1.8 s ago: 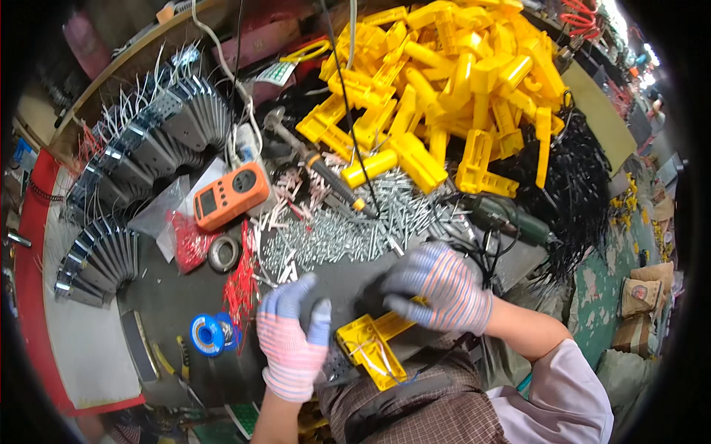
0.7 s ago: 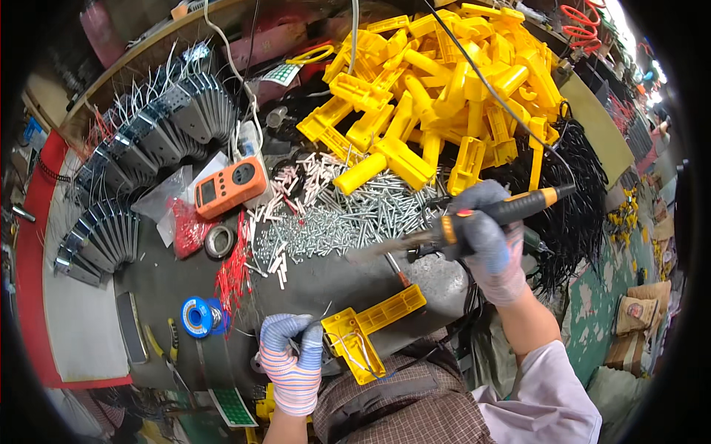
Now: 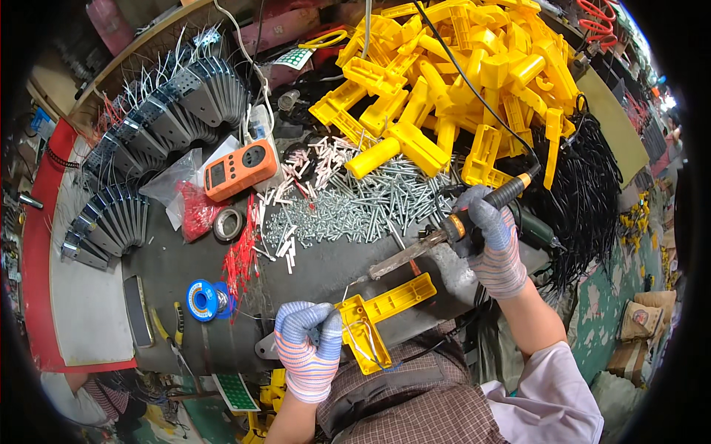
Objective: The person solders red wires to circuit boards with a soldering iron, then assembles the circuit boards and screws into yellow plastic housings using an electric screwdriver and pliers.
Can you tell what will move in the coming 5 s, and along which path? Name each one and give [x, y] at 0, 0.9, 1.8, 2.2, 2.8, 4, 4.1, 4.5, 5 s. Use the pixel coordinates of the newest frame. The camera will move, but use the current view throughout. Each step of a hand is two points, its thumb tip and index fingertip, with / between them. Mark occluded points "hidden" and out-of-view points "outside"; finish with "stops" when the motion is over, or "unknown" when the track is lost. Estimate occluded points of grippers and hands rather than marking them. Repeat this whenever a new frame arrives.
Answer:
black and orange soldering iron: [471, 214] [471, 217] [478, 243] [470, 257] [456, 298] [436, 325] stops
thin strand of solder wire: [340, 301] [340, 300] [305, 276] stops
left hand: [337, 315]/[324, 312] [340, 309]/[327, 305] [342, 330]/[338, 330] [348, 326]/[340, 326] [349, 328]/[348, 323] [349, 327]/[351, 319] stops
right hand: [479, 202]/[464, 210] [476, 206]/[464, 211] [478, 235]/[471, 236] [462, 256]/[462, 249] [431, 319]/[441, 293] [398, 339]/[413, 321] stops

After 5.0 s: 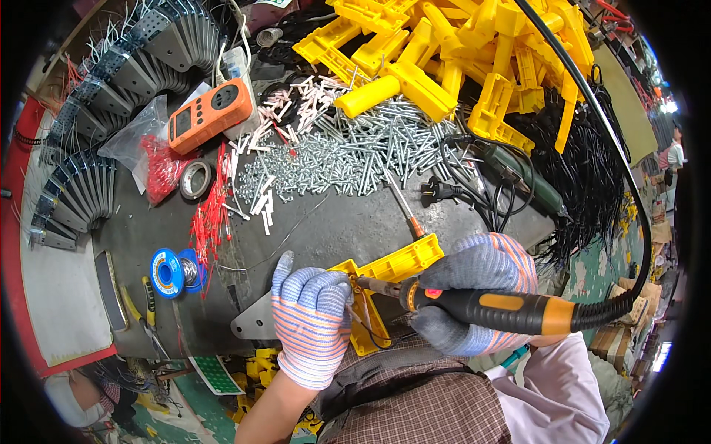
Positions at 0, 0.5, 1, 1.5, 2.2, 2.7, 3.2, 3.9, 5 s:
black and orange soldering iron: [453, 304] [452, 303] [449, 304] [453, 302] [540, 212] [462, 275] [428, 287] [423, 280] [405, 280]
right hand: [405, 319]/[424, 300] [406, 316]/[426, 300] [403, 319]/[420, 301] [407, 316]/[426, 296] [539, 206]/[529, 201] [419, 308]/[433, 276] [407, 308]/[402, 280] [391, 300]/[403, 284] [378, 329]/[377, 254]

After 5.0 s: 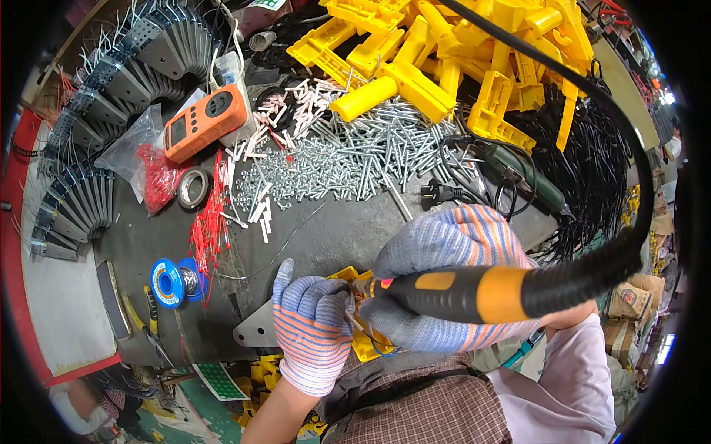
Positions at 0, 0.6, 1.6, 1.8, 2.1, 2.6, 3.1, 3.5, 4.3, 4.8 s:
black and orange soldering iron: [407, 290] [407, 292] [505, 236] [547, 208] [554, 209] [551, 209] [549, 209] [510, 245] [465, 291] [460, 290]
right hand: [379, 340]/[378, 264] [381, 342]/[380, 264] [476, 269]/[488, 237] [545, 205]/[540, 195] [558, 199]/[548, 190] [554, 201]/[540, 193] [551, 203]/[539, 194] [492, 261]/[501, 235] [425, 312]/[436, 295] [424, 311]/[436, 292]

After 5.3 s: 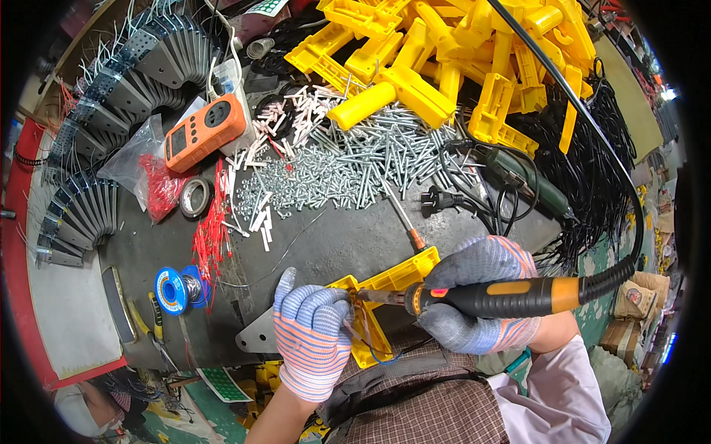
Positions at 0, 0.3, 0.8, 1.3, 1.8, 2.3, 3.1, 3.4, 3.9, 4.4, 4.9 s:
black and orange soldering iron: [458, 300] [459, 300] [486, 287] [553, 227] [534, 237] [505, 259] [455, 311] [453, 310] [452, 309] [444, 309] [447, 306]
right hand: [415, 319]/[426, 299] [418, 320]/[426, 299] [436, 326]/[452, 291] [553, 225]/[545, 212] [522, 242]/[524, 223] [482, 274]/[493, 245] [410, 325]/[427, 306] [406, 327]/[423, 309] [407, 323]/[424, 309] [402, 320]/[423, 307] [403, 323]/[423, 298]

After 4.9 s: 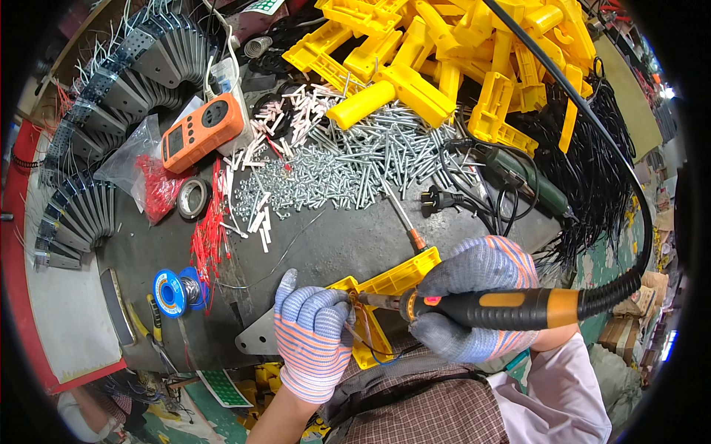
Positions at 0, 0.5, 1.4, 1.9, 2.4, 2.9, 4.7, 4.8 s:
black and orange soldering iron: [450, 307] [453, 306] [548, 235] [433, 126] [268, 97] [291, 94] [277, 85] [277, 85]
left hand: [342, 319]/[345, 309] [341, 319]/[345, 310] [346, 314]/[344, 310] [351, 311]/[346, 311] [355, 309]/[352, 309] [354, 312]/[349, 310] [344, 314]/[340, 303] [343, 311]/[337, 299]
right hand: [406, 325]/[425, 300] [405, 323]/[427, 301] [528, 243]/[537, 222] [397, 159]/[403, 111] [282, 102]/[261, 70] [307, 91]/[282, 61] [482, 271]/[480, 254] [480, 274]/[479, 258]

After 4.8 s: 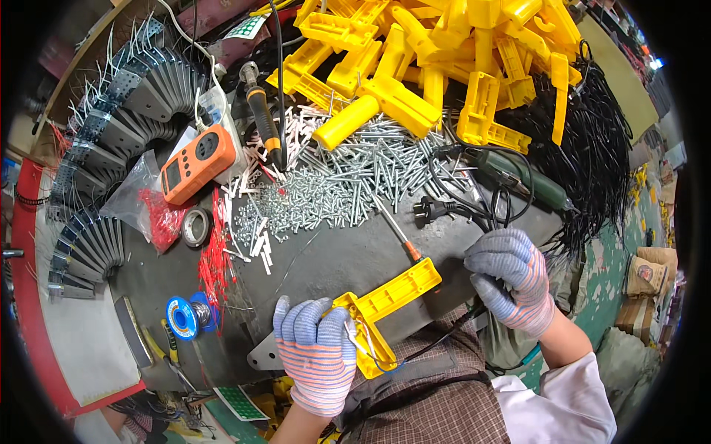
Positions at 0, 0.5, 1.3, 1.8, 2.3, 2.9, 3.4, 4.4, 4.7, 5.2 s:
black and orange soldering iron: [262, 114] [262, 114] [262, 114] [265, 116] [483, 199] [423, 298] [406, 305] [408, 300] stops

